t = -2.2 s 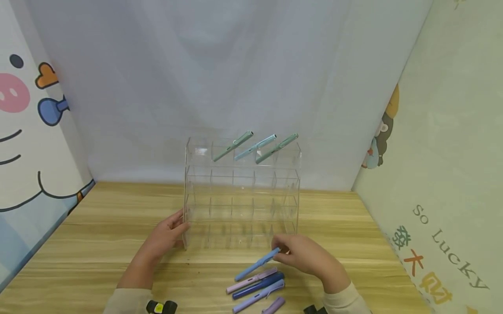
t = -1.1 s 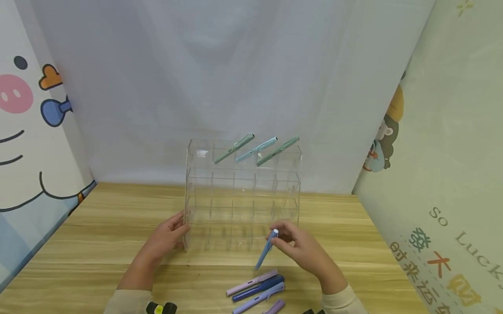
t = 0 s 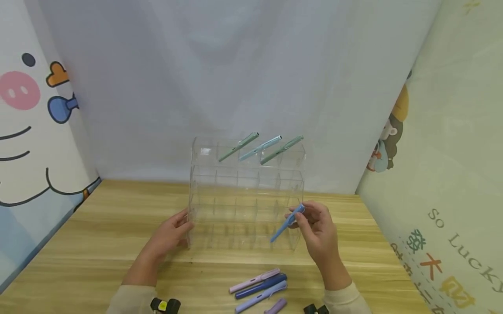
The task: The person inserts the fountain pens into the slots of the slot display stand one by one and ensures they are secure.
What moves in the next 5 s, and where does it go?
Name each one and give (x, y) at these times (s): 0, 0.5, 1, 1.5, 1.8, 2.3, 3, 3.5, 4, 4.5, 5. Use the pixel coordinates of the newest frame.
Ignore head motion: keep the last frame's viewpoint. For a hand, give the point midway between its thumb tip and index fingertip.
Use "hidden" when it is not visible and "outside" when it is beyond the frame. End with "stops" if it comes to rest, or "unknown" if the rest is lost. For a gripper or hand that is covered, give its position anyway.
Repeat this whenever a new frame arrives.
sky blue fountain pen: (287, 224) (282, 197) (265, 161) (251, 164) (244, 171) (239, 175) stops
right hand: (294, 206) (291, 183) (277, 150) (261, 152) (254, 159) (251, 163) (249, 165) (249, 166) (266, 170) (297, 188) (327, 196)

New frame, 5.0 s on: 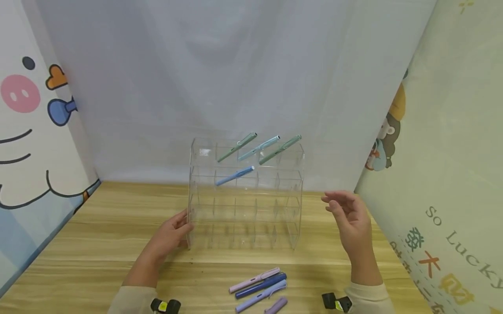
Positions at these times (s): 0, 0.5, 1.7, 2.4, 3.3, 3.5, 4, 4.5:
pale pink fountain pen: (254, 279) (254, 279) (254, 281) (254, 279) (256, 270) (255, 265) (259, 256) (267, 237)
right hand: (324, 197) (303, 216) (269, 266) (270, 270) (269, 263) (266, 255) (261, 241) (273, 226)

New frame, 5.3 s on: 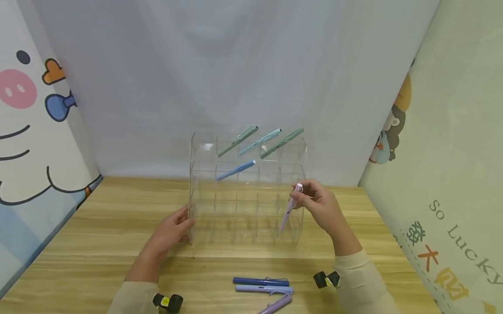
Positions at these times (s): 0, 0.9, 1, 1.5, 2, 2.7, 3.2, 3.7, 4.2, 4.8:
pale pink fountain pen: (291, 208) (277, 155) (278, 150) (275, 155) (263, 168) (258, 172) stops
right hand: (287, 189) (281, 138) (283, 135) (282, 141) (269, 154) (269, 160) (273, 158) (285, 161) (295, 169) (301, 198)

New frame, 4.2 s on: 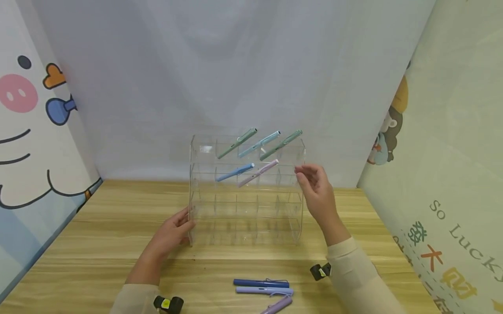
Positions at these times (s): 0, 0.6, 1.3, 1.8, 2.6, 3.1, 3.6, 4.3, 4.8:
dark blue fountain pen: (261, 283) (261, 283) (261, 283) (261, 283) (261, 282) (261, 280) (260, 270) (284, 239) (299, 208)
right hand: (294, 170) (300, 199) (277, 253) (275, 273) (272, 279) (272, 278) (270, 263) (280, 228) (298, 188)

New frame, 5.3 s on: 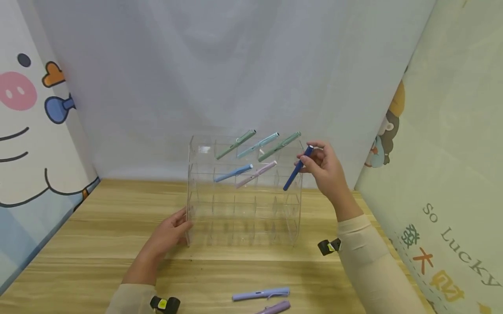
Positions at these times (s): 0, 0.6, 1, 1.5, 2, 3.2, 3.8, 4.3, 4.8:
dark blue fountain pen: (298, 168) (294, 157) (284, 168) (280, 173) stops
right hand: (299, 151) (298, 143) (290, 153) (287, 159) (288, 162) (307, 165) (293, 215) (275, 254) (270, 280)

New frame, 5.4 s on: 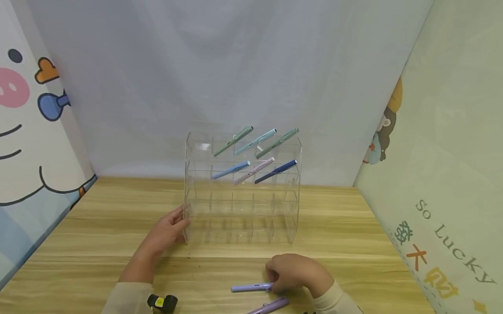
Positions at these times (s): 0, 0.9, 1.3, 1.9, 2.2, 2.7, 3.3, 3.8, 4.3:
periwinkle fountain pen: (259, 287) (264, 258) (271, 234) (268, 197) (258, 183) (247, 184) (238, 193) (235, 196) (232, 198)
right hand: (271, 278) (262, 245) (269, 223) (270, 184) (260, 170) (251, 171) (244, 179) (241, 181) (240, 185)

